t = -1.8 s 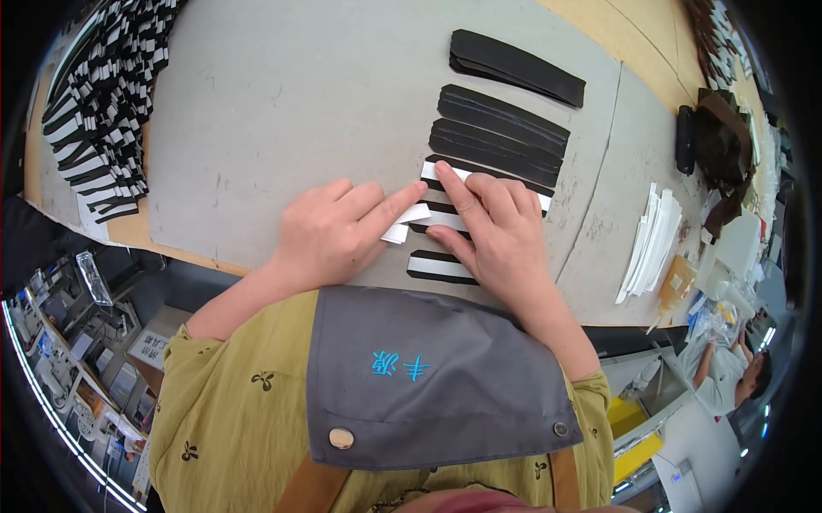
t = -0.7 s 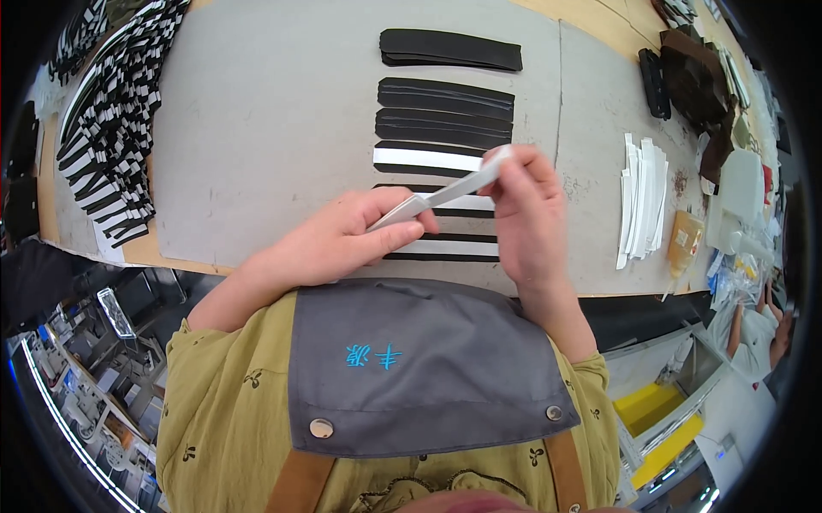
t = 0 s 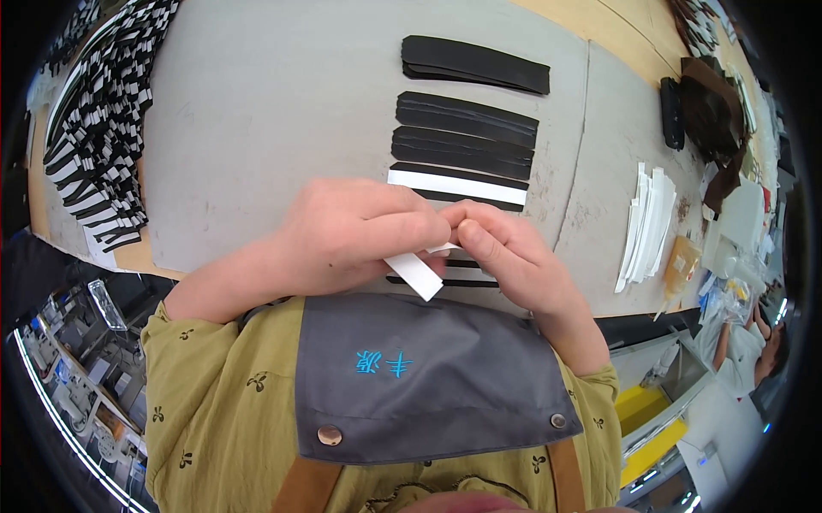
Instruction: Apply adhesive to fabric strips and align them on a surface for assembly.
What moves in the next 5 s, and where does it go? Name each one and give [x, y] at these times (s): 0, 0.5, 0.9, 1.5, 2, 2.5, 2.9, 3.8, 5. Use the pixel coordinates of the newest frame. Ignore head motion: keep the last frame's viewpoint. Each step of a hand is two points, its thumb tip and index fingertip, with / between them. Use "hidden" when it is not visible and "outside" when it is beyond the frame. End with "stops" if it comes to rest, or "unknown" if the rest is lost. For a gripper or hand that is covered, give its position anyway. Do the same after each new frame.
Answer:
white strip: [444, 248] [445, 169] [441, 152] [442, 149] [461, 154] [466, 154] [475, 151] [465, 156] [460, 152]
white strip: [408, 269] [381, 202] [382, 198] [385, 186] [376, 186] [373, 185] [449, 202] [454, 196] [345, 187]
left hand: [423, 252]/[435, 236] [358, 190]/[388, 166] [352, 188]/[394, 159] [351, 187]/[396, 151] [348, 189]/[390, 152] [347, 187]/[394, 150] [419, 189]/[471, 167] [416, 191]/[466, 165] [344, 192]/[371, 165]
right hand: [456, 223]/[434, 239] [452, 166]/[465, 165] [441, 148]/[459, 148] [445, 149]/[465, 151] [498, 155]/[512, 162] [506, 154]/[526, 158] [516, 208]/[530, 186] [505, 211]/[521, 173] [407, 206]/[420, 149]

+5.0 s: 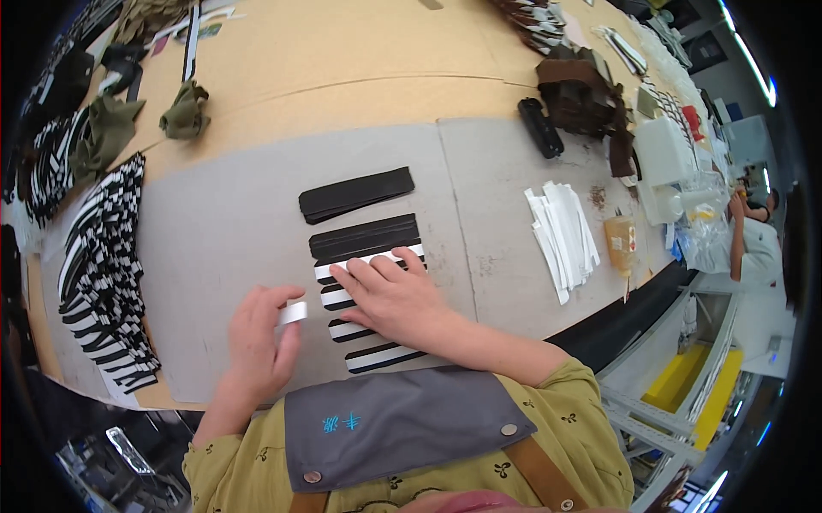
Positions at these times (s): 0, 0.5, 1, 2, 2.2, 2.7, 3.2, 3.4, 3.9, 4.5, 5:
white strip: hidden hidden hidden [365, 289] [364, 294] [377, 322] [400, 318] [410, 316] [434, 311] [381, 297] [375, 251]
white strip: [292, 313] [359, 318] [345, 310] [307, 310] [313, 333] [333, 331] [369, 349] [363, 350] [334, 287] [335, 291] [318, 300]
left hand: [293, 316]/[303, 293] [373, 325]/[398, 307] [353, 324]/[369, 311] [292, 286]/[309, 284] [296, 278]/[312, 276] [348, 311]/[344, 307] [375, 353]/[379, 346] [361, 350]/[372, 345] [342, 294]/[358, 297] [358, 295]/[358, 293] [317, 288]/[324, 277]
right hand: [348, 313]/[338, 269] [364, 334]/[348, 313] [369, 326]/[364, 345] [381, 307]/[364, 307] [380, 307]/[369, 315] [374, 329]/[381, 318] [390, 342]/[382, 347] [384, 343]/[377, 353] [423, 276]/[425, 318] [393, 296]/[392, 304] [377, 259]/[380, 259]

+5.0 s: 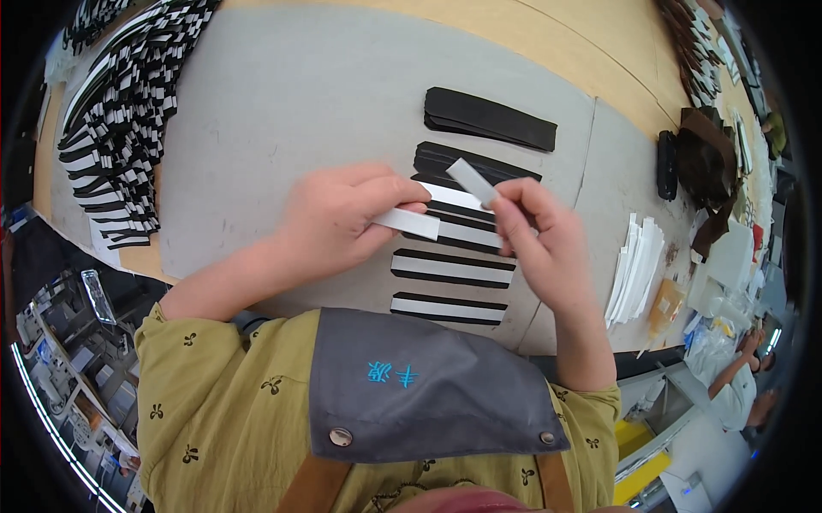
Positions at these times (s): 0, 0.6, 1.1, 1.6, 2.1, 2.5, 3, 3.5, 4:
white strip: [491, 196] [463, 165] [463, 165] [479, 168] [483, 168] [505, 172] [498, 172] [484, 171] [475, 166]
white strip: [398, 221] [397, 215] [397, 205] [388, 203] [390, 201] [454, 207] [477, 189] [448, 194] [393, 198]
left hand: [403, 206]/[418, 198] [395, 193]/[418, 176] [387, 189]/[421, 163] [374, 184]/[414, 160] [379, 180]/[415, 158] [439, 185]/[490, 171] [448, 177]/[503, 170] [418, 186]/[466, 168] [370, 194]/[411, 166]
right hand: [492, 207]/[490, 207] [458, 163]/[472, 174] [461, 164]/[476, 174] [508, 175]/[519, 183] [511, 178]/[534, 185] [528, 222]/[545, 215] [520, 223]/[525, 206] [517, 224]/[527, 192] [449, 227]/[465, 170]

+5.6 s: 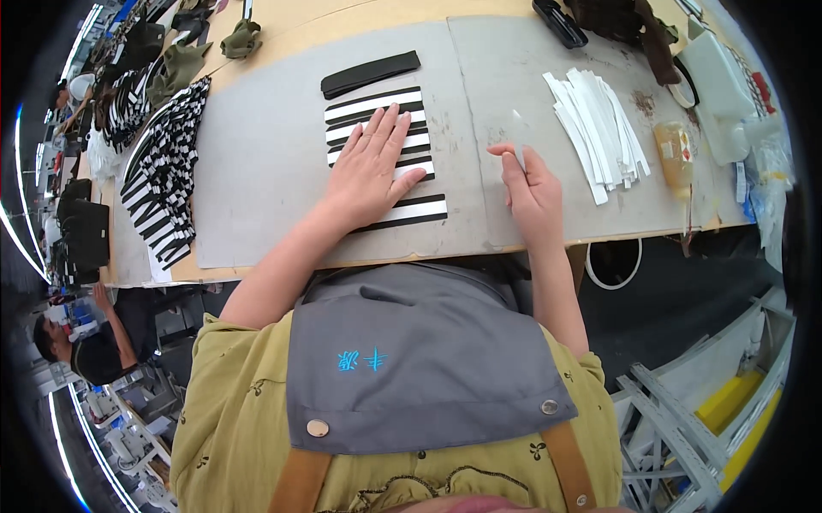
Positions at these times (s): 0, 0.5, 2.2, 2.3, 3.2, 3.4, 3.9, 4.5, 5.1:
white strip: [519, 151] [513, 161] [527, 156] [533, 157] [540, 156] [542, 155] [538, 162] [517, 160] [516, 143]
bunch of black strips with white centers: [383, 156] [382, 152] [388, 108] [392, 105] [275, 154] [188, 189] [156, 184] hidden hidden
stack of black fabric strips: [371, 73] [371, 73] [371, 73] [371, 73] [371, 73] [371, 73] [371, 73] [371, 73] [372, 132]
left hand: [420, 165]/[403, 109] [408, 220]/[406, 178] [362, 130]/[361, 110] [365, 126]/[365, 106] [270, 174]/[266, 146] [189, 207]/[179, 185] [150, 206]/[137, 190] [333, 98]/[332, 61] [376, 144]/[383, 108]
right hand: [508, 155]/[493, 153] [498, 157]/[488, 156] [508, 157]/[497, 154] [511, 157]/[500, 154] [526, 150]/[516, 147] [529, 150]/[520, 147] [531, 154]/[524, 151] [505, 155]/[497, 154] [514, 152]/[521, 140]

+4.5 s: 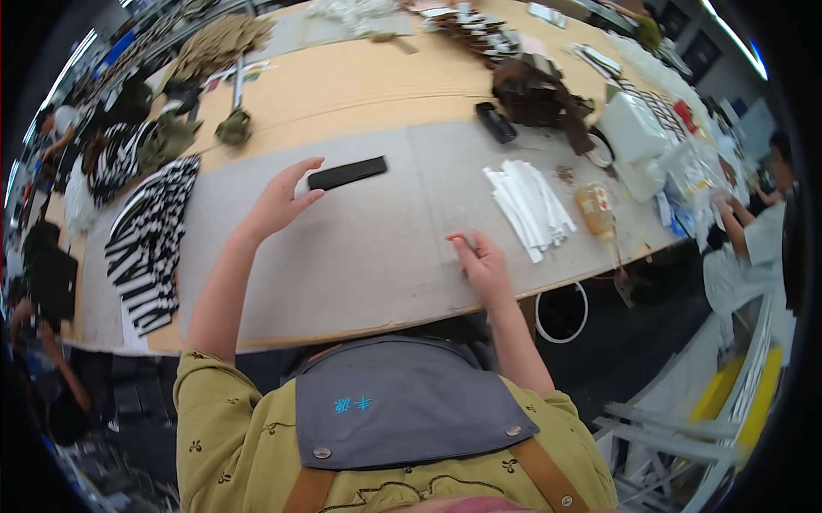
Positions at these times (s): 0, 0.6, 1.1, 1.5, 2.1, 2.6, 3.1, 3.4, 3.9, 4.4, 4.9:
white strip: [467, 241] [465, 227] [501, 224] stops
stack of black fabric strips: [347, 173] [349, 225] [344, 234] [344, 234] [338, 232] [349, 234] [349, 226] stops
black fabric strip: hidden hidden hidden hidden hidden hidden [336, 251] [348, 266] [354, 290] stops
black fabric strip: hidden hidden hidden hidden hidden hidden hidden hidden hidden [356, 225] [352, 261]
left hand: [317, 193]/[318, 160] [351, 235]/[358, 204] [333, 228]/[334, 201] [317, 208]/[319, 190] [324, 208]/[328, 195] [336, 208]/[338, 197] [324, 201]/[327, 192] [323, 204]/[328, 195] [336, 235]/[336, 203] [348, 236]/[348, 205] [322, 297]/[324, 270]
right hand: [457, 239]/[451, 239] [464, 234]/[469, 225] [522, 483]/[412, 448] [351, 249]/[357, 229] [372, 241]/[366, 225] [381, 233]/[375, 226] [373, 246]/[365, 238] [382, 271]/[372, 263] [382, 239]/[376, 220] [399, 231]/[390, 219] [395, 265]/[379, 253]

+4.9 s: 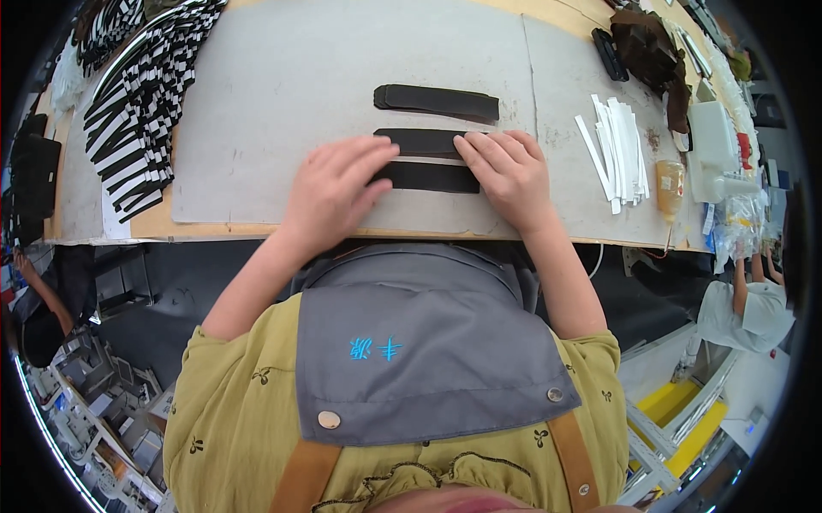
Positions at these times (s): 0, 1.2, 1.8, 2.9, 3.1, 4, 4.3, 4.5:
stack of black fabric strips: [437, 103] [444, 74] [433, 74] [434, 69] [433, 70] [433, 58] stops
black fabric strip: hidden hidden [441, 75] [434, 120] stops
black fabric strip: hidden hidden hidden hidden [434, 72] [437, 94] stops
left hand: [380, 181]/[393, 147] [402, 84]/[416, 59] [401, 80]/[411, 47] [393, 97]/[411, 59] [398, 79]/[416, 47] [387, 130]/[404, 92] [381, 110]/[399, 74] [387, 72]/[405, 41]
right hand: [479, 161]/[465, 142] [478, 101]/[476, 82] [481, 102]/[479, 94] [482, 95]/[482, 74] [488, 92]/[479, 78] [486, 115]/[471, 100] [483, 82]/[481, 66] [486, 86]/[478, 69]

